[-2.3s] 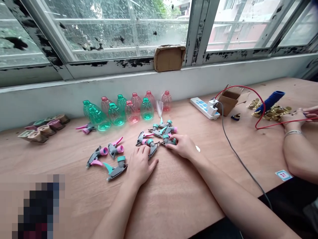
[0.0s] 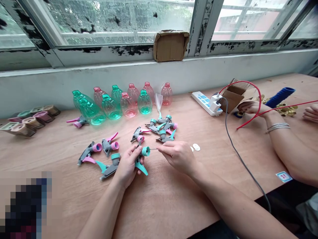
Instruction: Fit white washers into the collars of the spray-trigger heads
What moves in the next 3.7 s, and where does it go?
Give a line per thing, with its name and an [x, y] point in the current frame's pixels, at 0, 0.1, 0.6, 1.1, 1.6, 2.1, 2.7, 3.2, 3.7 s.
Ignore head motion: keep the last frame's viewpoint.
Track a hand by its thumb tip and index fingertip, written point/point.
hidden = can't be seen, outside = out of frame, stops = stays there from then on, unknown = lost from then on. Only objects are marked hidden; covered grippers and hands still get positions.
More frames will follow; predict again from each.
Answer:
left hand: [145, 146]/[143, 152] [145, 145]/[143, 149] [147, 149]/[145, 156] [144, 147]/[144, 154] [143, 146]/[141, 152] [142, 148]/[141, 156] [140, 146]/[139, 157] [140, 147]/[140, 156] [140, 146]/[140, 154]
right hand: [160, 150]/[156, 151] [161, 148]/[155, 149] [162, 151]/[159, 154] [163, 150]/[159, 153] [158, 151]/[155, 153] [160, 153]/[156, 155] [159, 153]/[154, 155] [158, 155]/[154, 154] [158, 157]/[156, 157]

